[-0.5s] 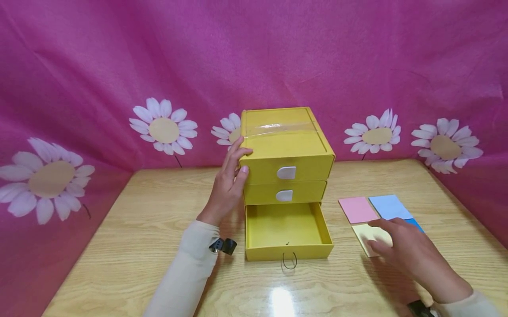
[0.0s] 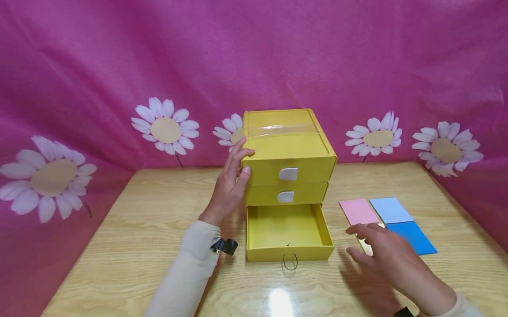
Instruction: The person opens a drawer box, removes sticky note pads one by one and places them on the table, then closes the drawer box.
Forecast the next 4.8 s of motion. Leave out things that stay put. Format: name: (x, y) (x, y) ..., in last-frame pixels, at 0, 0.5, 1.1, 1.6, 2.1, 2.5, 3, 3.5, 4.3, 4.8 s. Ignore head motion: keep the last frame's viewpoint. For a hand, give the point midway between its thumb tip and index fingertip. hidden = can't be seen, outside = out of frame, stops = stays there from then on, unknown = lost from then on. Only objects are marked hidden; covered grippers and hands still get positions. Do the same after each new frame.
right hand: (347, 239) (325, 247) (306, 251) (301, 254) (294, 259) (291, 264) (295, 267) (292, 266) (291, 260) (291, 255)

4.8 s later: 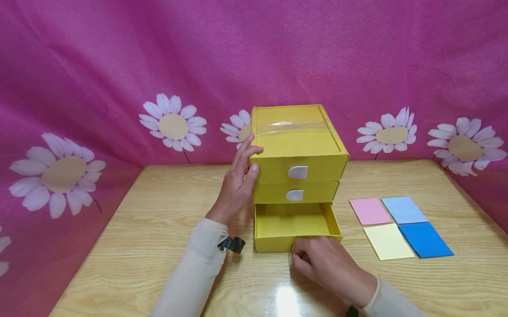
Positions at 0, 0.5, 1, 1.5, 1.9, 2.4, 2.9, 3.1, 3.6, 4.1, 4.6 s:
yellow drawer with black loop handle: (297, 230) (296, 227) (295, 223) (293, 219) (293, 217) (293, 215) stops
right hand: (300, 255) (301, 246) (301, 239) (300, 233) (298, 230) (298, 225) (297, 221) stops

